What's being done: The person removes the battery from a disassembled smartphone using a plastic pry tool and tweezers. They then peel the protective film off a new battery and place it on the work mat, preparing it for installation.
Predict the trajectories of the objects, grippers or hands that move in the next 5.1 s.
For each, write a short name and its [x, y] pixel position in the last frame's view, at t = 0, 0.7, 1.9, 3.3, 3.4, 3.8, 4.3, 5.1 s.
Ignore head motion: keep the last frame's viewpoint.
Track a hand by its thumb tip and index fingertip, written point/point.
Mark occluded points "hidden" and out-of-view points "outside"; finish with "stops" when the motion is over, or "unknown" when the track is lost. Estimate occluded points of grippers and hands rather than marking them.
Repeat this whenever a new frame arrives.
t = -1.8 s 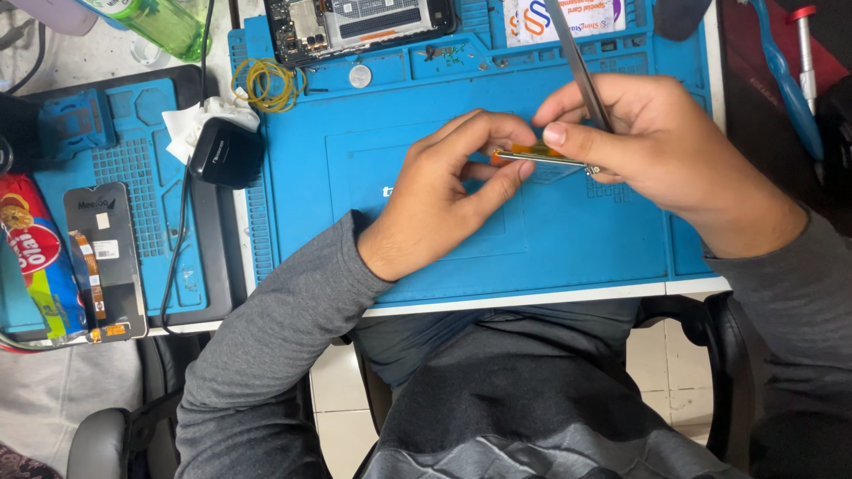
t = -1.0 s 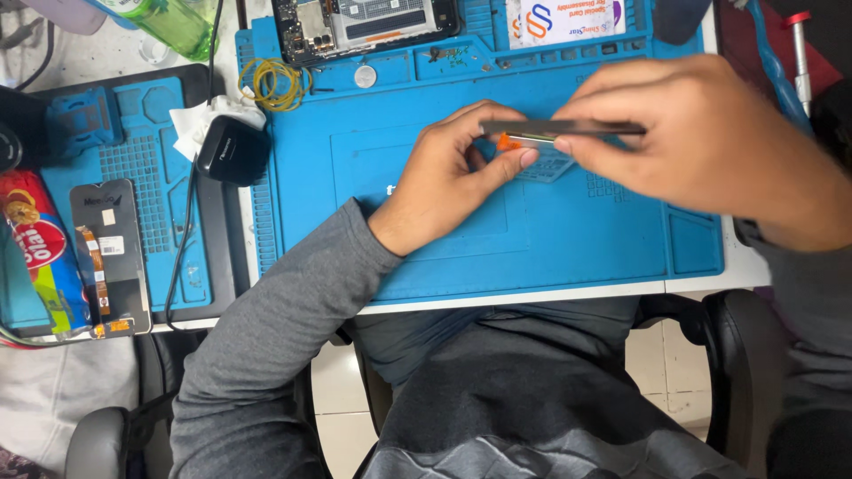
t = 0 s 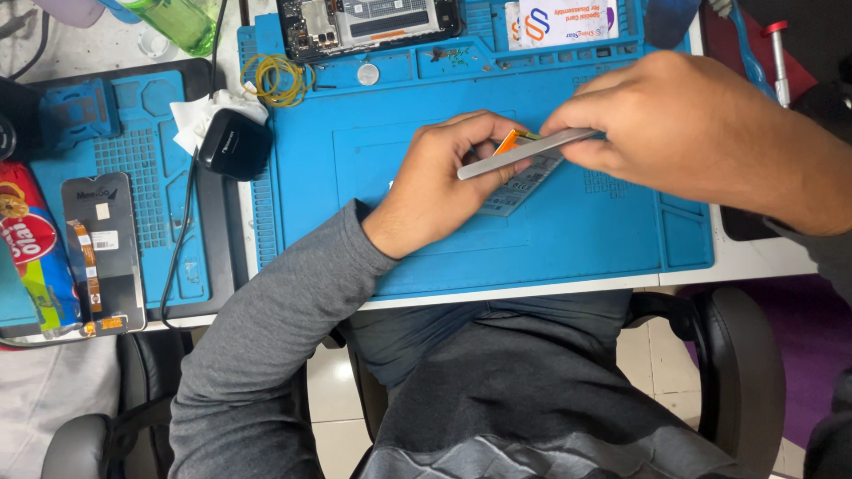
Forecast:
silver phone battery with orange tab: [519, 176] [517, 176] [519, 186] [524, 188] [524, 187] [526, 184] [520, 161] [521, 156]
metal tweezers: [550, 144] [536, 169] [546, 162] [574, 131] [571, 128] [570, 117] [568, 106] [547, 136]
right hand: [572, 158]/[564, 132] [558, 183]/[560, 144] [560, 174]/[557, 140] [568, 161]/[558, 141] [563, 159]/[557, 141] [573, 153]/[563, 141] [566, 161]/[546, 125] [576, 141]/[566, 127]

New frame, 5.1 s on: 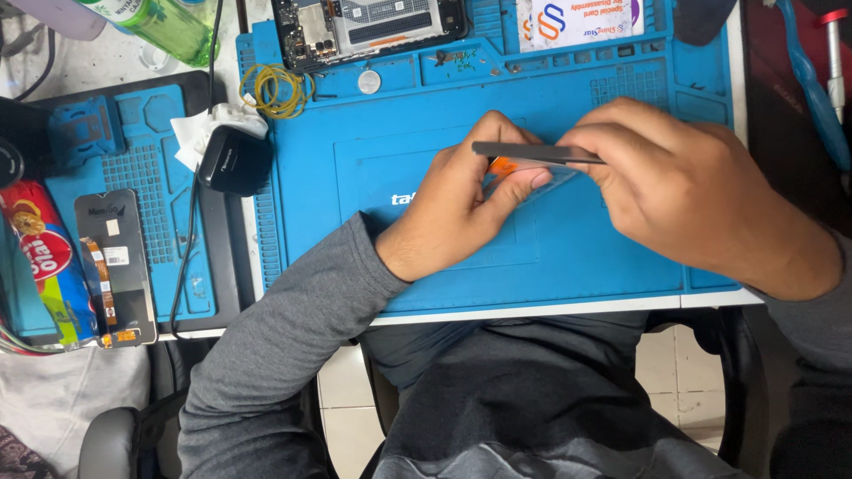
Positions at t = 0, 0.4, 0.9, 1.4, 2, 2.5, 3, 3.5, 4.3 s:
silver phone battery with orange tab: [530, 174] [539, 172] [540, 174] [535, 170] [535, 171] [519, 169] [539, 196] stops
metal tweezers: [559, 154] [576, 132] [580, 122] [588, 113] [579, 111] [623, 143] [686, 189] [683, 194] [683, 185]
left hand: [545, 181]/[532, 157] [548, 184]/[533, 156] [549, 185]/[533, 157] [546, 175]/[526, 149] [545, 175]/[525, 150] [529, 158]/[501, 149] [547, 189]/[519, 182] stops
right hand: [591, 160]/[581, 146] [581, 152]/[580, 143] [583, 158]/[576, 154] [583, 148]/[566, 138] [572, 146]/[568, 139] [745, 92]/[679, 96] [606, 176]/[654, 154] [593, 179]/[634, 163] [593, 172]/[646, 147]

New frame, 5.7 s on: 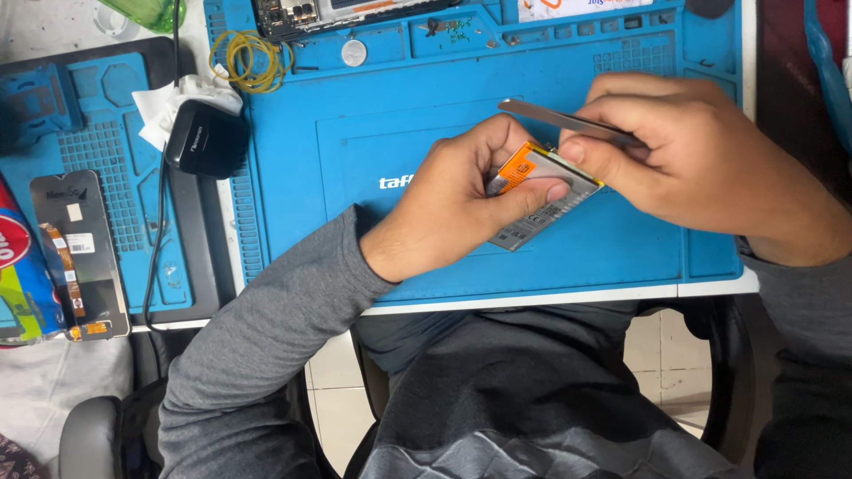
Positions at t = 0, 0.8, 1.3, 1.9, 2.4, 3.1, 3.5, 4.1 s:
silver phone battery with orange tab: [541, 196] [503, 190] [505, 193] [455, 222] [476, 178] [485, 190] [508, 201] [502, 195]
metal tweezers: [586, 128] [613, 163] [629, 206] [677, 185] [646, 147] [664, 167] stops
left hand: [557, 197]/[537, 177] [532, 183]/[527, 164] [537, 189]/[524, 173] [495, 243]/[485, 214] [503, 206]/[508, 170] [513, 216]/[531, 183] [520, 224]/[531, 168] [483, 276]/[493, 257]
right hand: [570, 156]/[583, 145] [571, 187]/[569, 184] [576, 202]/[581, 204] [628, 193]/[621, 174] [662, 166]/[667, 152] [557, 211]/[537, 204] [572, 225]/[553, 216] [555, 255]/[552, 238]

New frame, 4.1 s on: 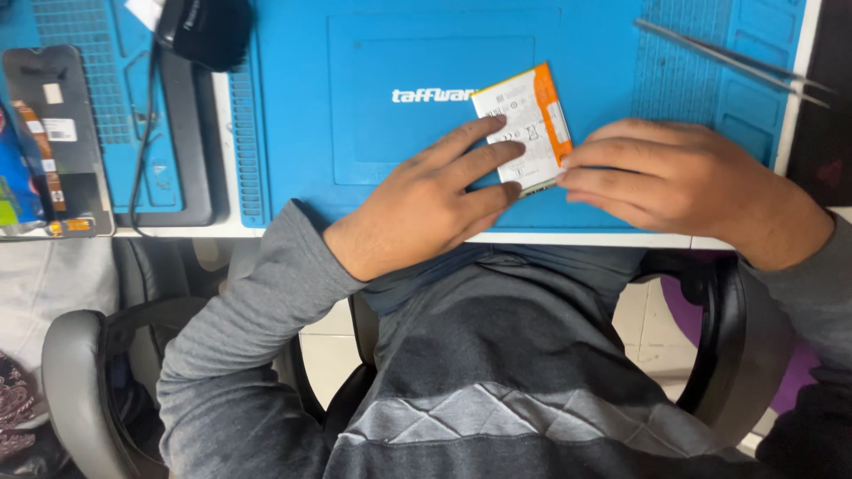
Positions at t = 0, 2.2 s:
left hand: [497, 214]/[510, 193] outside
right hand: [573, 199]/[573, 178] [598, 57]/outside

